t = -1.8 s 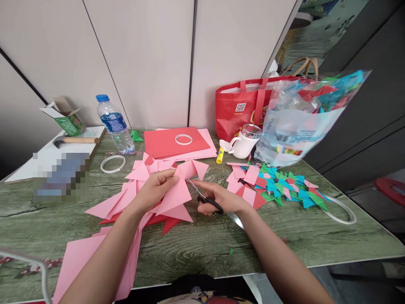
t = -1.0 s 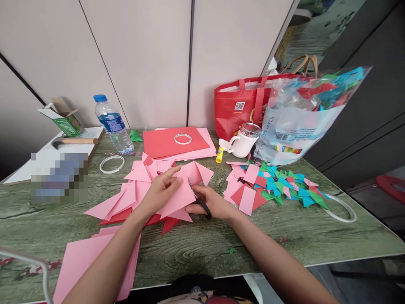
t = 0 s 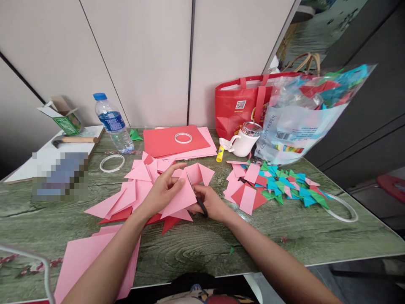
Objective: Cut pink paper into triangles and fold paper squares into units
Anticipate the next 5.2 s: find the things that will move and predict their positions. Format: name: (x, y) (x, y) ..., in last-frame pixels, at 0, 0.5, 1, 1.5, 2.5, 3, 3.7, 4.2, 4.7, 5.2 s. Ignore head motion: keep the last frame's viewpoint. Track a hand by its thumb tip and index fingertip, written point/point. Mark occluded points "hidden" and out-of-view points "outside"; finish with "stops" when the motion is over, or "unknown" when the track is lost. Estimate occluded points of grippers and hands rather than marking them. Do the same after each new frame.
black-handled scissors: (199, 203) (199, 204) (199, 205) (199, 205) (198, 204) (210, 185) (205, 183) (213, 181) (212, 178) (206, 184)
large folded pink paper triangle: (182, 198) (181, 199) (181, 201) (181, 202) (183, 205) (164, 189) (142, 196) stops
pink paper strip: (199, 174) (198, 174) (200, 175) (199, 176) (199, 178) (192, 190) (193, 190) (193, 188) (187, 178) (177, 167)
left hand: (186, 179)/(187, 165) (186, 177)/(180, 188) (186, 179)/(178, 191) (186, 179)/(177, 192) (188, 182)/(176, 194) (169, 171)/(166, 180) (185, 190)/(191, 179) (187, 182)/(188, 175) (196, 186)/(192, 195) (186, 175)/(186, 184)
right hand: (184, 214)/(191, 202) (184, 214)/(191, 203) (184, 220)/(189, 203) (183, 217)/(190, 204) (183, 209)/(185, 202) (198, 183)/(199, 182) (199, 185)/(202, 175) (206, 176)/(211, 169) (201, 178)/(205, 170) (193, 188)/(199, 171)

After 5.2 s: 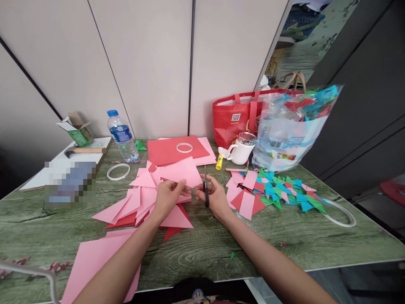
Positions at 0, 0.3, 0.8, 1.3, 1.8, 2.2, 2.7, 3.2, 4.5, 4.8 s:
black-handled scissors: (206, 189) (195, 198) (196, 200) stops
pink paper strip: (180, 173) (169, 163) (177, 169) (178, 170) (178, 170) (179, 170) (179, 169) (178, 170) (182, 173) (182, 174)
left hand: (188, 180)/(189, 189) (175, 171)/(175, 179) (186, 178)/(184, 186) (186, 178)/(186, 187) (186, 178)/(186, 187) (186, 178)/(186, 187) (186, 178)/(186, 187) (186, 178)/(186, 188) (190, 182)/(189, 190) (190, 182)/(189, 191)
right hand: (195, 192)/(200, 177) (186, 207)/(183, 197) (186, 212)/(189, 205) (186, 213)/(190, 204) (186, 213)/(190, 205) (186, 215)/(190, 205) (186, 213)/(191, 205) (186, 212)/(190, 205) (185, 213)/(191, 202) (185, 212)/(192, 203)

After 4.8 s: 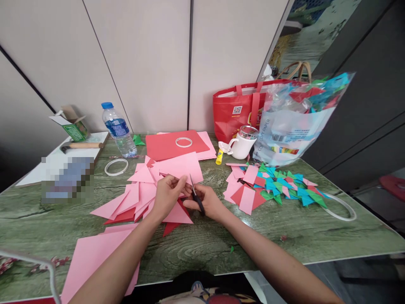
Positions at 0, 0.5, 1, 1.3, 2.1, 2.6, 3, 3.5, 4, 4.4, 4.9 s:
pink paper strip: (180, 169) (180, 169) (178, 169) (182, 173) (181, 174) (177, 171) (176, 173) (183, 176) stops
left hand: (188, 177)/(188, 186) (188, 178)/(188, 186) (183, 174)/(185, 190) (188, 180)/(189, 194) (187, 179)/(190, 194) (178, 172)/(182, 185) (177, 172)/(178, 186) (188, 178)/(190, 192) (188, 181)/(185, 202) (188, 180)/(183, 199) (189, 181)/(184, 197)
right hand: (183, 208)/(191, 199) (183, 202)/(190, 201) (182, 204)/(185, 199) (182, 210)/(188, 200) (182, 206)/(189, 202) (184, 208)/(187, 198) (194, 207)/(184, 184) (189, 206)/(185, 192) (186, 207)/(187, 198) (185, 204)/(188, 197) (184, 202)/(187, 197)

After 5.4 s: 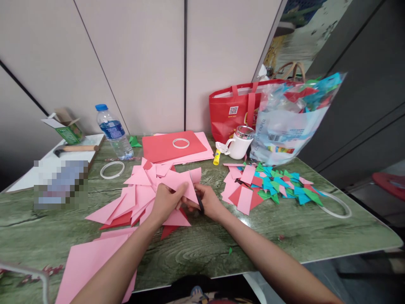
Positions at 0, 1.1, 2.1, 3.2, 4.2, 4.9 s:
black-handled scissors: (200, 202) (201, 182) (249, 191) (223, 216) hidden (217, 202)
pink paper strip: (183, 182) (174, 192) hidden hidden hidden hidden
small pink paper offcut: hidden (194, 185) (246, 177) stops
stack of small folded pink papers: hidden hidden (177, 192) (178, 199) (168, 185) (173, 188)
left hand: (188, 185)/(185, 200) (172, 172)/(175, 175) (174, 182)/(184, 174) (173, 220)/(187, 199) (178, 181)/(173, 178) (168, 180)/(178, 177)
right hand: (182, 205)/(187, 197) (206, 189)/(201, 181) (243, 193)/(242, 186) (221, 219)/(214, 199) (181, 182)/(179, 170) (185, 192)/(174, 191)

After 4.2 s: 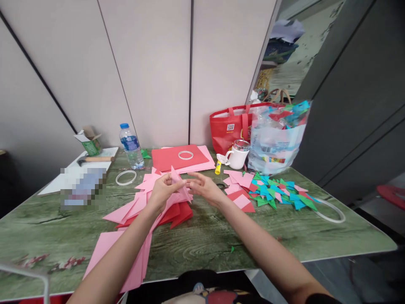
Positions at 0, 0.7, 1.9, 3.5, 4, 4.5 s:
left hand: (186, 182)/(182, 180) (178, 181)/(186, 180) (177, 184)/(179, 187) (168, 182)/(169, 175) (173, 187)/(177, 179) (172, 180)/(175, 179)
right hand: (189, 183)/(187, 174) (192, 193)/(182, 192) (195, 187)/(194, 183) (185, 176)/(184, 175) unknown

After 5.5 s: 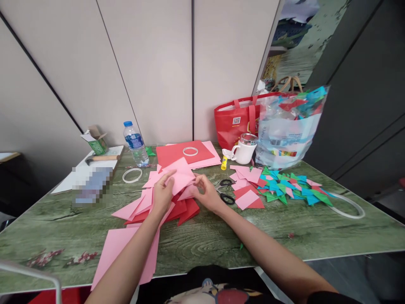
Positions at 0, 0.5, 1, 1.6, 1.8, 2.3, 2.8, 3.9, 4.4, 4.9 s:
stack of small folded pink papers: (179, 176) (176, 174) (173, 173) (185, 183) (188, 181) (194, 185) (163, 170) (194, 182) (174, 173) (176, 178)
folded red paper piece: (178, 209) (179, 207) (187, 185) (192, 181) (193, 187) (194, 193) (170, 176) (191, 175) hidden hidden
folded red paper triangle: (189, 211) (189, 211) (189, 211) (189, 211) (189, 211) (189, 211) (189, 211) (189, 211) (189, 211) (193, 180)
right hand: (192, 194)/(191, 186) (196, 212)/(178, 209) (195, 187)/(192, 186) (202, 181)/(198, 179) (197, 186)/(197, 181) (197, 181)/(204, 175) (202, 189)/(194, 188) (199, 184)/(199, 173) (199, 191)/(193, 192) (198, 182)/(197, 180)

